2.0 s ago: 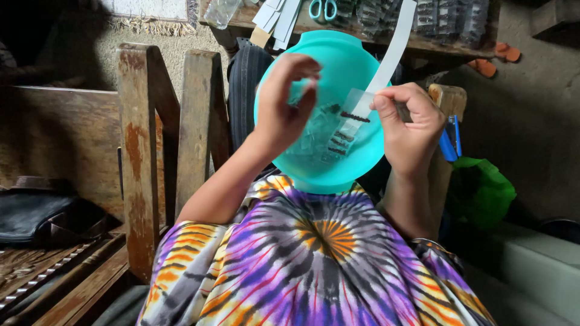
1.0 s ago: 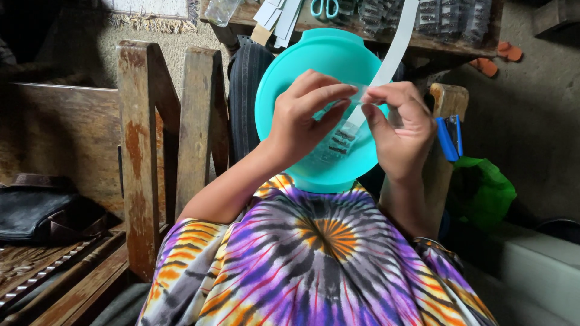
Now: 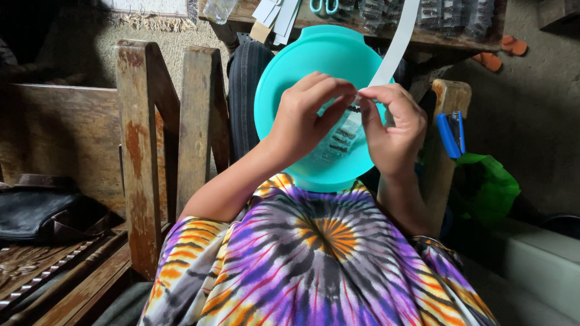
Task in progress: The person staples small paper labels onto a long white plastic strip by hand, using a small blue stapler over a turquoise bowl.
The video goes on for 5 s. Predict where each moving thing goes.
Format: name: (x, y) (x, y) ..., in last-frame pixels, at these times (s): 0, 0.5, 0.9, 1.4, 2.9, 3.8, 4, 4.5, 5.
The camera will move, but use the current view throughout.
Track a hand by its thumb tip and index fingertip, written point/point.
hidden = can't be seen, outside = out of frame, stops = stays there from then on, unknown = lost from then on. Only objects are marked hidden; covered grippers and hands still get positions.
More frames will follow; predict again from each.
long white strip with packets: (386, 71) (386, 71) (386, 71) (386, 71) (396, 76) (393, 77) (392, 77) (388, 76) (381, 74)
small clear packet of dark bits: (356, 102) (358, 112) (357, 114) (422, 91) (372, 121) (367, 122) (367, 121) (364, 120) (360, 117)
left hand: (351, 94)/(356, 93) (350, 103)/(353, 107) (351, 107)/(354, 111) (332, 92)/(342, 82) (358, 144)/(392, 97) (354, 143)/(390, 96) (355, 142)/(387, 94) (356, 142)/(384, 93) (340, 135)/(376, 84)
right hand: (361, 93)/(360, 94) (374, 100)/(370, 108) (359, 103)/(357, 102) (448, 85)/(443, 93) (381, 111)/(416, 72) (375, 113)/(417, 71) (375, 113)/(415, 71) (374, 110)/(413, 69) (370, 109)/(411, 68)

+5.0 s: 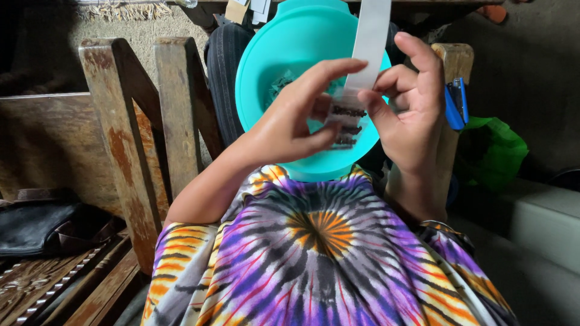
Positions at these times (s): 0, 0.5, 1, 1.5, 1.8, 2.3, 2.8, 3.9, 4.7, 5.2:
long white strip with packets: (368, 53) (382, 41) (386, 50) (367, 49) (366, 52) (363, 53) (363, 52) (358, 47) (341, 40) (343, 35)
small blue stapler: (458, 104) (458, 104) (458, 104) (458, 104) (458, 104) (458, 104) (458, 104) (458, 104) (453, 90) (457, 79)
small clear packet of dark bits: (349, 103) (359, 85) (359, 91) (348, 98) (348, 103) (345, 101) (345, 101) (341, 100) (330, 96) (335, 99)
left hand: (329, 126)/(362, 65) (306, 158)/(300, 163) (324, 91)/(301, 37) (345, 133)/(338, 72) (340, 134)/(337, 87) (341, 133)/(333, 96) (340, 134)/(334, 99) (339, 86)/(333, 89) (325, 84)/(322, 85) (326, 88)/(325, 86)
right hand: (360, 93)/(403, 40) (374, 75)/(416, 31) (374, 83)/(426, 40) (361, 85)/(401, 40) (359, 92)/(406, 35) (357, 90)/(403, 34) (357, 89)/(402, 36) (352, 89)/(386, 42) (446, 81)/(471, 68) (455, 75)/(464, 65)

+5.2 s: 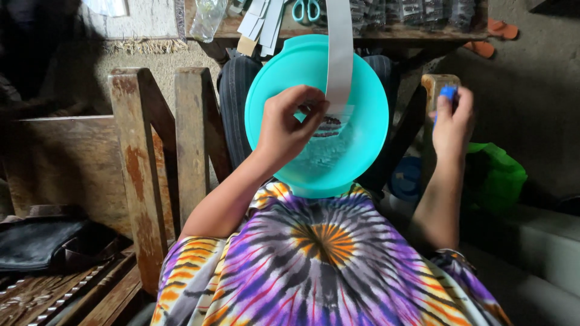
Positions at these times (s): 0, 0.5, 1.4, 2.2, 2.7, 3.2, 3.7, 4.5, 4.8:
long white strip with packets: (340, 62) (348, 65) (354, 65) (353, 65) (365, 64) (363, 60) (291, 56) (311, 45) (298, 48)
small blue stapler: (446, 102) (368, 120) (357, 125) (357, 124) (358, 123) (363, 121) (451, 115) (450, 123) (450, 123)
small clear packet of dark bits: (333, 115) (334, 122) (332, 122) (330, 123) (326, 121) (329, 119) (294, 99) (311, 102) (298, 104)
left hand: (325, 106)/(324, 104) (325, 111)/(328, 112) (328, 110)/(329, 114) (328, 111)/(329, 113) (352, 145)/(339, 110) (329, 131)/(339, 102) (293, 105)/(289, 71) (312, 108)/(308, 78) (303, 110)/(300, 83)
right hand: (444, 99)/(451, 90) (346, 137)/(356, 98) (333, 135)/(353, 122) (333, 135)/(354, 120) (330, 138)/(358, 114) (343, 139)/(359, 108) (433, 110)/(460, 110) (375, 125)/(389, 105) (375, 128)/(386, 107)

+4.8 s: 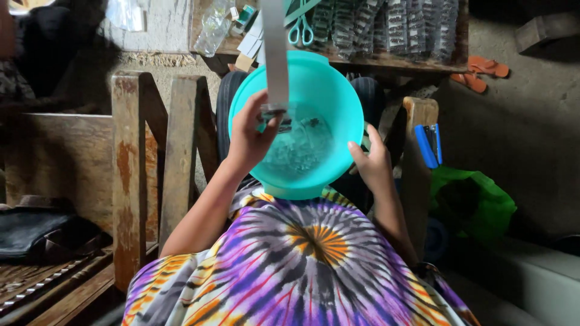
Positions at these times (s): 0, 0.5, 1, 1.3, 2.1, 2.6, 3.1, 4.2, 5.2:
turquoise plastic bowl: (296, 124) (292, 120) (302, 112) (297, 102) (298, 94) (296, 82) (301, 81) (301, 91) (300, 92)
long white strip with packets: (276, 60) (259, 59) (266, 78) (253, 70) (264, 62) (255, 53) (253, 50) (291, 60) (285, 62)
small clear packet of dark bits: (275, 110) (267, 117) (276, 124) (271, 114) (276, 108) (268, 91) (266, 84) (290, 79) (279, 78)
left hand: (280, 116)/(276, 91) (270, 121)/(265, 105) (280, 123)/(269, 118) (273, 114)/(263, 110) (281, 112)/(272, 90) (272, 94)/(260, 72) (271, 87)/(255, 62) (292, 85)/(288, 61) (269, 81)/(272, 56)
right hand: (351, 142)/(364, 123) (347, 142)/(364, 134) (353, 135)/(365, 127) (349, 123)/(356, 116) (340, 118)/(348, 111) (337, 109)/(348, 102) (349, 96)/(352, 82) (349, 103)/(355, 90) (312, 92)/(303, 88)

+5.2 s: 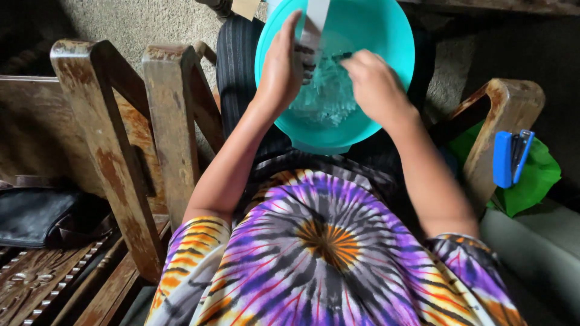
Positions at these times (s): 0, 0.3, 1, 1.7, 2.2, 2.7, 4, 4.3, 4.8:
long white strip with packets: (316, 16) (304, 14) (315, 14) (341, 39) (337, 41) (342, 46) stops
small clear packet of dark bits: (305, 47) (296, 41) (307, 56) (333, 90) (330, 86) (335, 88) stops
small clear packet of dark bits: hidden hidden (343, 70) (372, 101) (371, 106) (360, 116) (358, 106) (360, 112) (359, 113)
left hand: (290, 54)/(297, 11) (275, 58)/(285, 5) (291, 66)/(299, 23) (325, 95)/(329, 87) (316, 97)/(318, 91) (350, 111)/(354, 110) (352, 115)/(339, 82) (352, 118)/(341, 75) (350, 119)/(344, 79)
right hand: (355, 70)/(341, 61) (338, 57)/(335, 56) (339, 59)/(340, 45) (389, 94)/(384, 84) (392, 99)/(386, 89) (388, 105)/(370, 103) (360, 111)/(360, 113) (371, 112)/(368, 122) (364, 117)/(362, 118)

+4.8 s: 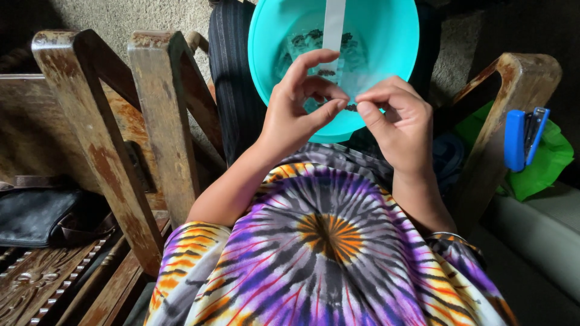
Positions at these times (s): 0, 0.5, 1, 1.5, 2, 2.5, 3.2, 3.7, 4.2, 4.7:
left hand: (345, 103)/(336, 58) (347, 105)/(335, 55) (349, 108)/(337, 55) (346, 103)/(333, 57) (351, 105)/(338, 58) (354, 105)/(336, 60) (355, 119)/(332, 75) (349, 101)/(332, 98) (344, 100)/(349, 97) (348, 102)/(341, 98)
right hand: (360, 100)/(358, 100) (362, 101)/(361, 101) (357, 101)/(357, 106) (361, 100)/(363, 105) (368, 107)/(465, 52) (372, 107)/(420, 59) (377, 98)/(398, 90) (370, 107)/(385, 97) (366, 103)/(374, 98) (371, 104)/(376, 97)

